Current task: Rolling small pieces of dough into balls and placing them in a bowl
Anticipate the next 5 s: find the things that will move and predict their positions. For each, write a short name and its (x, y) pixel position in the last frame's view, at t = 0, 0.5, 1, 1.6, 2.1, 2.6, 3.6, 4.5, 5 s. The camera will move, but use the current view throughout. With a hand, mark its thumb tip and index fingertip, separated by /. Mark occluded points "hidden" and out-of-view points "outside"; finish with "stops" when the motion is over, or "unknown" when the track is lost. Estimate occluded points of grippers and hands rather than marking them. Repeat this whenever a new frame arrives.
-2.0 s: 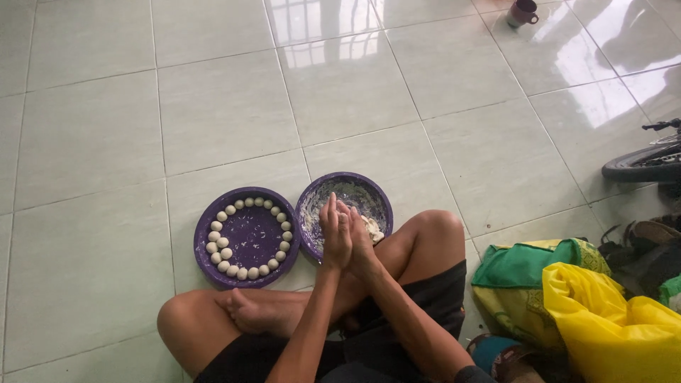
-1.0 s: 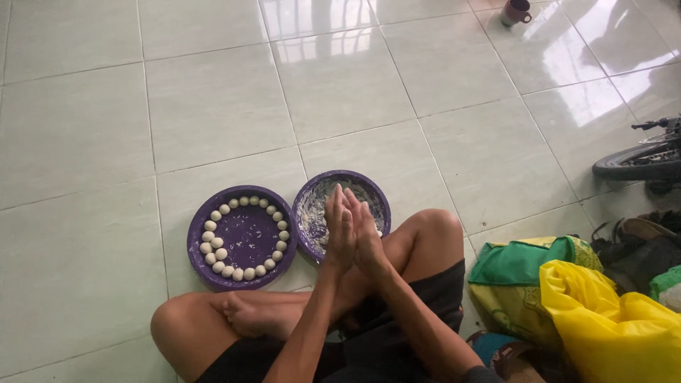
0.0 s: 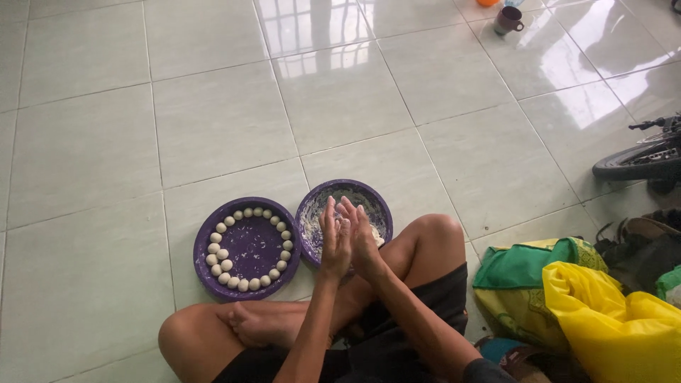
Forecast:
left hand: (347, 221)/(333, 197) (343, 227)/(332, 205) (344, 222)/(334, 196) (346, 225)/(335, 202) (343, 225)/(333, 198) (339, 232)/(327, 206) stops
right hand: (365, 217)/(357, 196) (361, 218)/(351, 198) (358, 218)/(345, 201) (362, 208)/(349, 193) (358, 215)/(343, 200) (357, 208)/(341, 195) (358, 208)/(338, 195) (343, 215)/(324, 206) (356, 204)/(339, 192)

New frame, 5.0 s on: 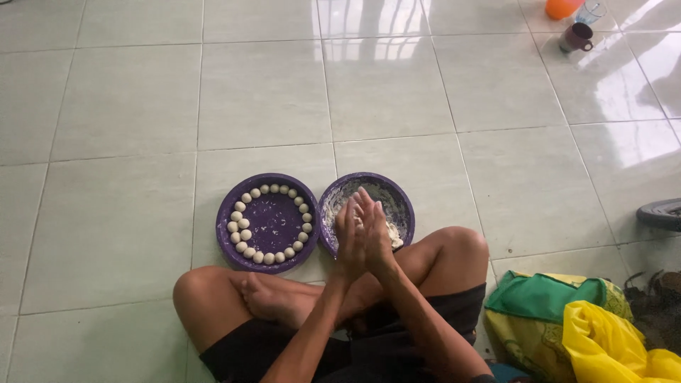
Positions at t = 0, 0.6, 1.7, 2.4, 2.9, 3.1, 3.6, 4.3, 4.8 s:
small white dough ball: (359, 222) hidden hidden hidden hidden hidden (341, 226) (290, 241) (264, 237)
left hand: (359, 227)/(351, 199) (351, 222)/(343, 193) (360, 226)/(353, 197) (364, 223)/(357, 193) (354, 226)/(346, 196) (354, 229)/(347, 198) (344, 220)/(337, 190) (253, 203)/(252, 188) (251, 236)/(250, 226)
right hand: (381, 202)/(365, 186) (369, 205)/(351, 190) (369, 211)/(351, 200) (365, 206)/(347, 194) (366, 204)/(343, 191) (338, 218)/(333, 201) (355, 208)/(337, 194) (293, 226)/(278, 231) (264, 244)/(263, 231)

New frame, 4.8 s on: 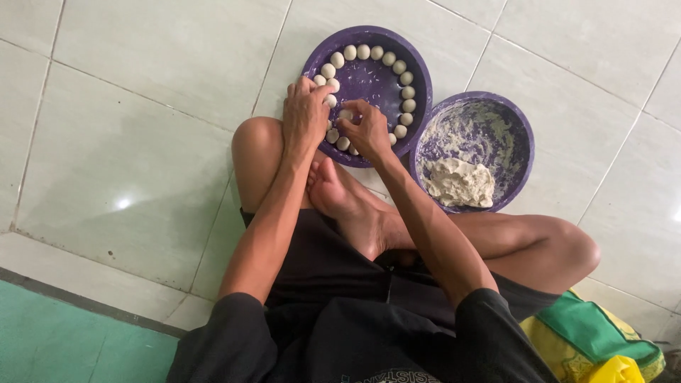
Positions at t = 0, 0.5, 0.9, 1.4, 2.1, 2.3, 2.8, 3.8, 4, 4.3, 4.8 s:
large lump of white dough: (460, 182) (460, 182) (460, 182) (444, 177) (441, 171) (439, 171) (440, 170) (446, 176) (450, 175) (448, 179) (442, 174)
left hand: (328, 105)/(333, 92) (331, 104)/(333, 87) (422, 112)/(435, 99) (441, 189)/(457, 162) (436, 185)/(454, 161) (437, 186)/(454, 163) (439, 186)/(458, 163) (435, 186)/(455, 164) (434, 184)/(451, 162) (440, 183)/(452, 158) (441, 175)/(444, 160)
right hand: (338, 122)/(343, 105) (345, 123)/(344, 108) (470, 133)/(469, 119) (449, 167)/(455, 169) (450, 168)/(452, 168) (441, 169)/(446, 169) (443, 168)/(446, 169) (447, 176)/(447, 175) (452, 168)/(456, 162) (466, 160)/(465, 154) (454, 165)/(452, 162)

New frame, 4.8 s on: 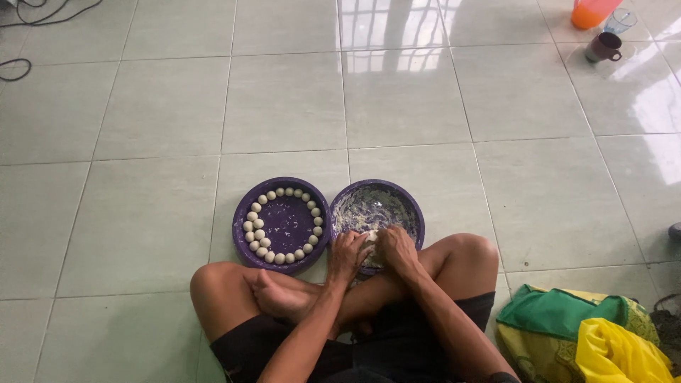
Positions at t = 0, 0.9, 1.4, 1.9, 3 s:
left hand: (371, 250)/(366, 238) (366, 243)/(367, 238) (366, 244)/(367, 235) (374, 254)/(371, 241) (350, 227)/(351, 215)
right hand: (379, 238)/(379, 237) (389, 216)/(393, 230) (385, 217)/(387, 227) (383, 238)/(386, 237) (374, 219)/(372, 204)

